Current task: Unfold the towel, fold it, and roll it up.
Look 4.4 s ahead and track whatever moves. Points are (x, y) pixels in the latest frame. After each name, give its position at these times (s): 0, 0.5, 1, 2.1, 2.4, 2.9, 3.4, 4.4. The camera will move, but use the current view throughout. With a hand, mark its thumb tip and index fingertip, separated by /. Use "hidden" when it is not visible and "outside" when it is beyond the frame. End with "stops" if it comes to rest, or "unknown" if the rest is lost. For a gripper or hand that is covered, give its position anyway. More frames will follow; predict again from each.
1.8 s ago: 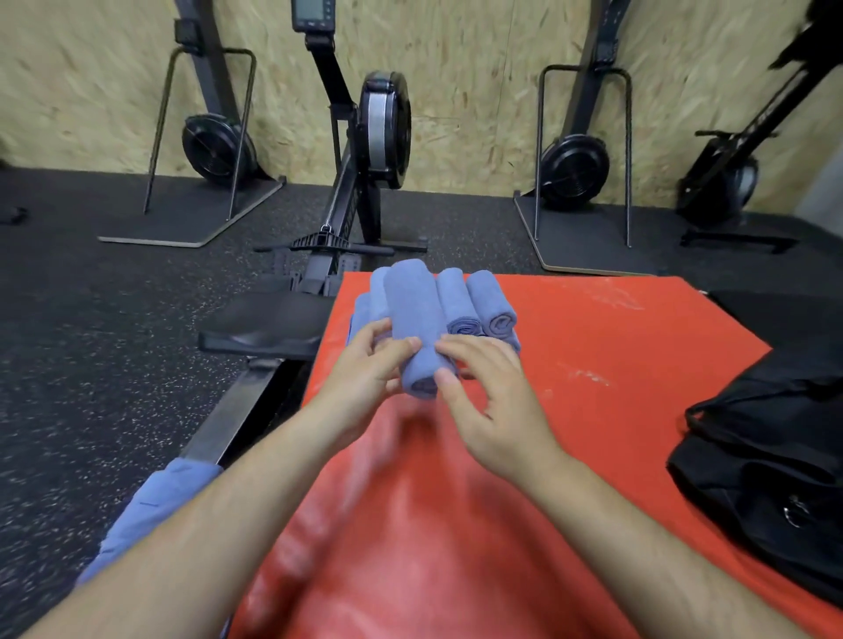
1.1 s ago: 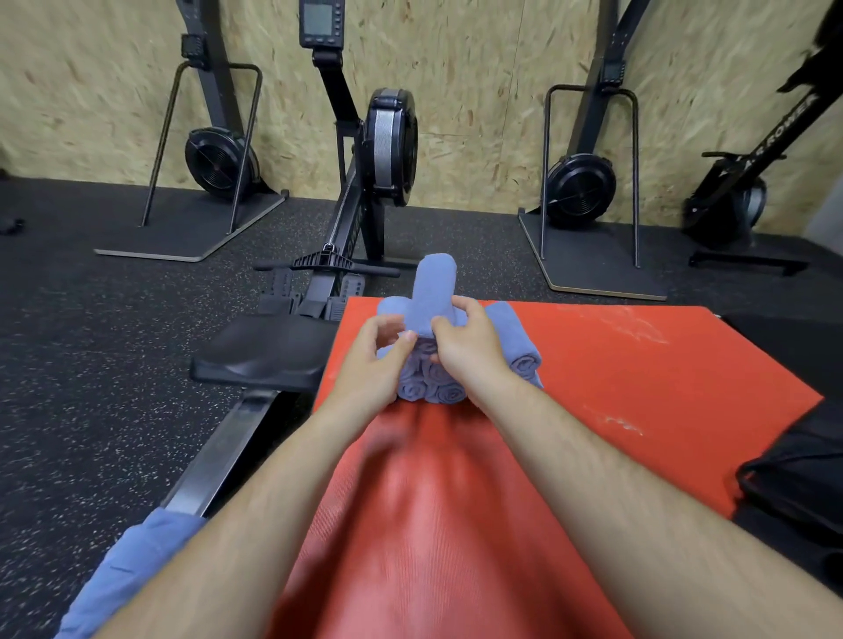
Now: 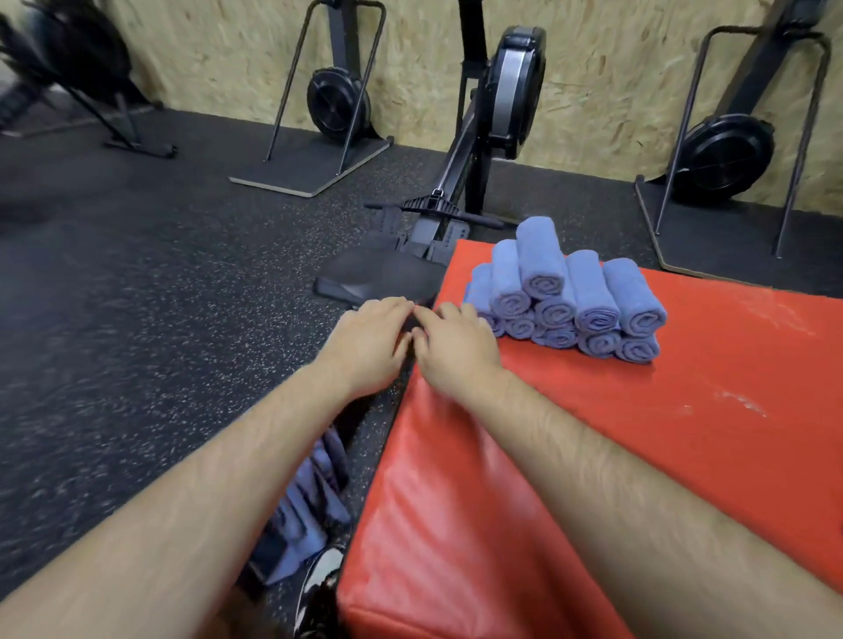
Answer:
blue towel: (306, 501) (259, 471) (248, 465) (333, 365) (463, 332) (581, 400) (613, 377) (834, 460)
left hand: (406, 337)/(410, 310) (258, 451)/(259, 428) (239, 451)/(237, 434) (349, 289)/(352, 281) (424, 241)/(435, 239) (407, 264)/(425, 269) (430, 171)/(431, 171) (424, 87)/(416, 30)
right hand: (417, 329)/(419, 310) (274, 443)/(276, 419) (277, 430)/(275, 436) (361, 256)/(377, 276) (555, 224)/(552, 246) (698, 337)/(680, 314) (756, 268)/(745, 217) outside

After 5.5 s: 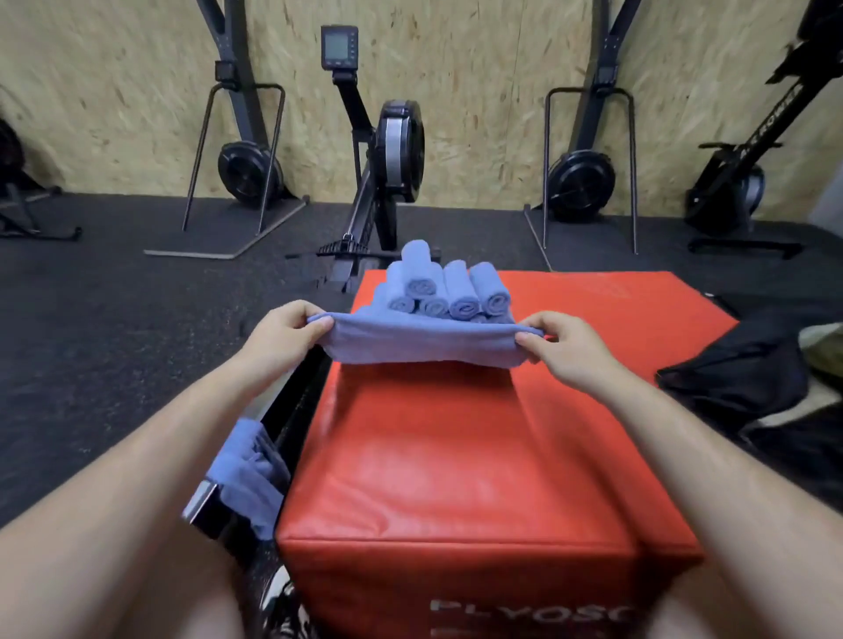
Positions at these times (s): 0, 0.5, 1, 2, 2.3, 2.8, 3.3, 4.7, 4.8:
blue towel: (424, 337) (421, 411) (423, 408) (427, 454) (428, 454) (427, 453) (425, 449) (431, 452) (431, 453)
left hand: (327, 321)/(326, 330) (345, 398)/(336, 428) (418, 443)/(412, 402) (407, 352)/(404, 356) (406, 357)/(407, 360) (403, 355)/(405, 357) (429, 359)/(427, 357) (372, 360)/(360, 360) (369, 357)/(357, 360)
right hand: (522, 338)/(521, 342) (509, 415)/(515, 439) (444, 438)/(450, 403) (454, 388)/(465, 376) (456, 383)/(464, 374) (456, 386)/(462, 376) (443, 363)/(441, 359) (502, 386)/(509, 386) (503, 378)/(511, 381)

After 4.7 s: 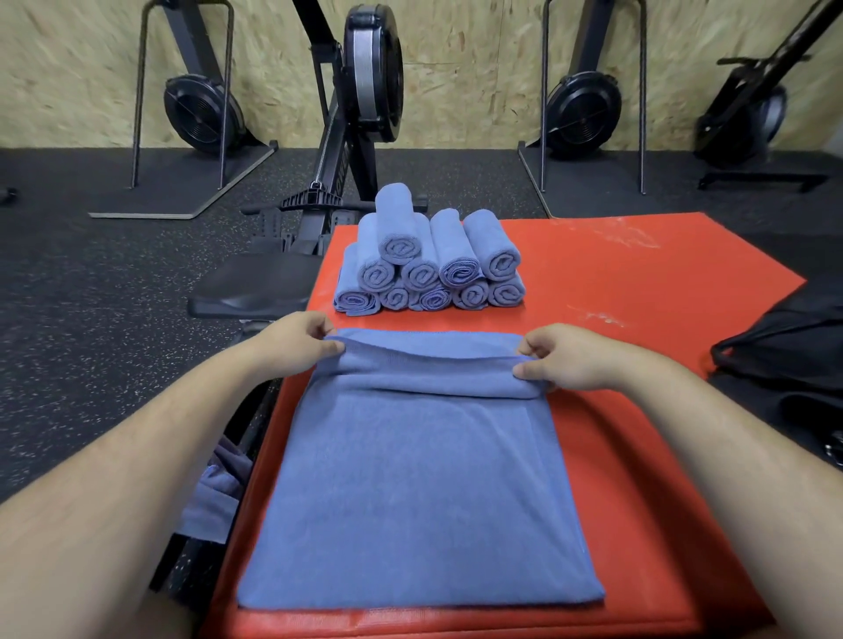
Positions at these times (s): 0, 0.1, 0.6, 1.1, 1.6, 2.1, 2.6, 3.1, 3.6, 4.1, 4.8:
blue towel: (424, 464) (424, 465) (423, 465) (426, 450) (420, 430) (407, 344) (389, 214) (408, 370) (415, 266) (429, 491) (429, 455)
left hand: (341, 345)/(325, 347) (338, 340)/(322, 346) (346, 328)/(340, 333) (339, 311)/(331, 316) (287, 293)/(283, 295) (185, 143)/(165, 134) outside (89, 46)/(87, 59) (190, 202)/(196, 213) (255, 462)/(248, 474) (318, 397)/(315, 403)
right hand: (515, 373)/(523, 372) (515, 362)/(526, 366) (530, 338)/(528, 340) (531, 309)/(532, 311) (543, 284)/(544, 286) (605, 133)/(586, 118) outside (710, 5)/(693, 18) (637, 202)/(619, 202) (613, 477)/(605, 478) (561, 405)/(549, 405)

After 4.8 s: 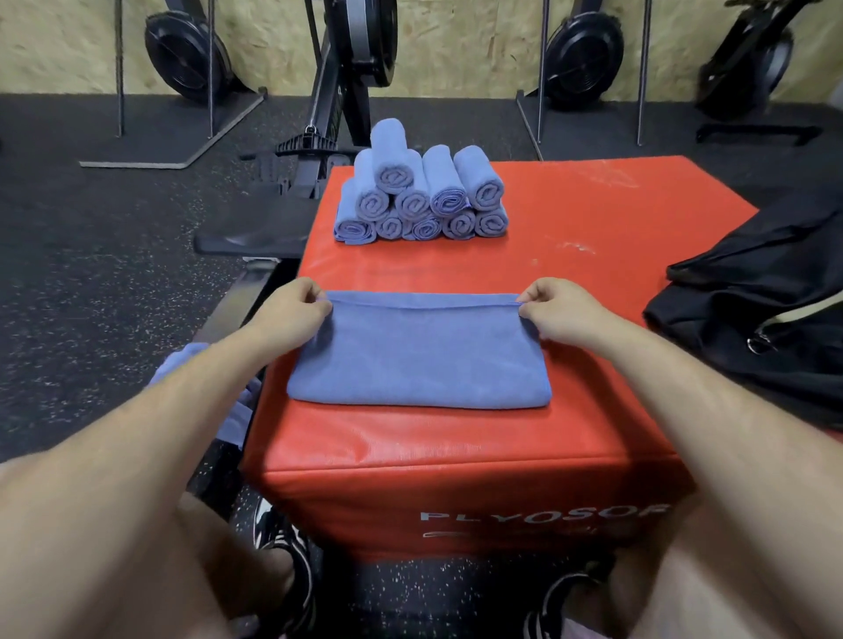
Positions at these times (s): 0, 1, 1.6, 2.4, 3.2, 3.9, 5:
blue towel: (419, 350) (418, 332) (423, 336) (415, 323) (431, 328) stops
left hand: (324, 304)/(321, 308) (423, 320)/(423, 301) (370, 313)/(358, 285) (400, 301)/(378, 312) (424, 386)/(421, 331) (418, 389)/(412, 379) (375, 364)/(391, 358)
right hand: (531, 309)/(521, 310) (427, 320)/(428, 292) (480, 315)/(505, 288) (426, 317)/(435, 293) (441, 376)/(432, 343) (480, 409)/(459, 380) (491, 362)/(482, 364)

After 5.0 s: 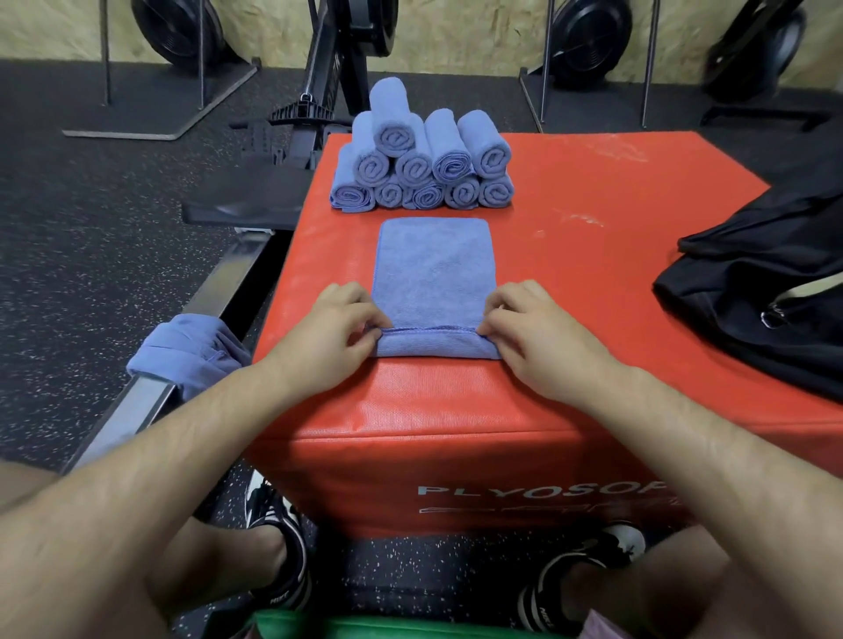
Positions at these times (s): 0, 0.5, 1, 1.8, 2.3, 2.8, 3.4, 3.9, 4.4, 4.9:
blue towel: (433, 290) (434, 288) (435, 290) (434, 298) (434, 289) (437, 305) (436, 313) (435, 301) (435, 285) (439, 199)
left hand: (372, 333)/(389, 326) (389, 357)/(390, 337) (377, 315)/(389, 317) (389, 316)/(384, 310) (397, 333)/(397, 294) (389, 302)/(396, 291) (401, 315)/(403, 292) (410, 275)/(432, 262) (428, 290)/(432, 245) (412, 187)/(409, 146)
right hand: (495, 331)/(485, 334) (495, 356)/(475, 338) (491, 321)/(484, 317) (496, 318)/(489, 307) (495, 328)/(478, 296) (494, 309)/(484, 298) (482, 314)/(480, 282) (478, 278)/(456, 268) (452, 293)/(451, 247) (472, 184)/(477, 149)

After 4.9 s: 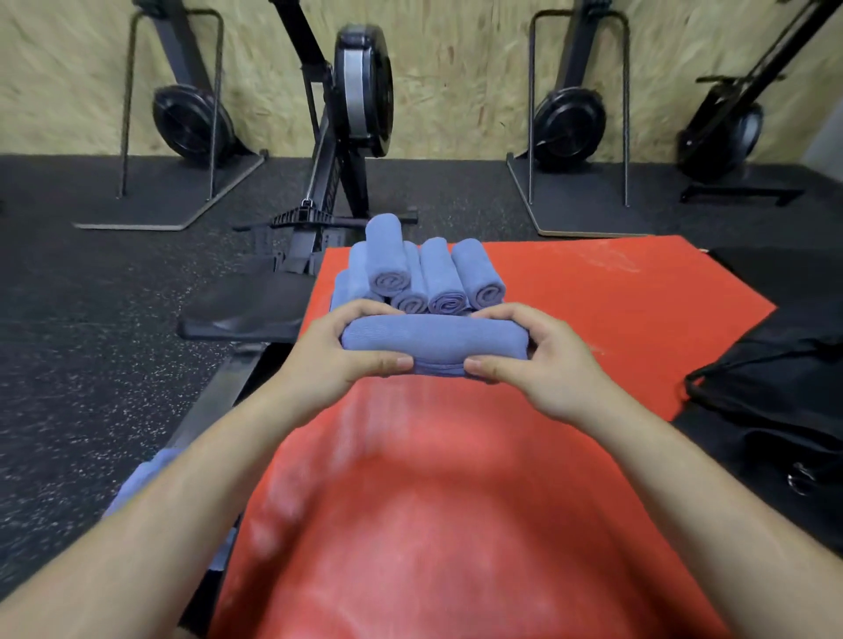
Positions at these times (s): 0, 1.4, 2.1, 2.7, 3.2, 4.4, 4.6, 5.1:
blue towel: (435, 343) (433, 225) (418, 249) (426, 247) (426, 247) (426, 247) (426, 247) hidden
blue towel: (145, 481) (145, 481) (145, 481) (145, 481) (147, 509) (60, 458) (58, 414) (246, 304)
left hand: (406, 367)/(402, 326) (428, 250)/(413, 222) (406, 280)/(398, 248) (207, 438)/(217, 414) (135, 522)/(138, 493) (34, 400)/(15, 396) (43, 345)/(61, 352) (255, 224)/(252, 205)
right hand: (468, 365)/(472, 328) (442, 235)/(449, 214) (426, 255)/(434, 247) (211, 424)/(223, 409) (146, 519)/(160, 487) (84, 379)/(95, 385) (85, 335)/(86, 341) (317, 223)/(286, 214)

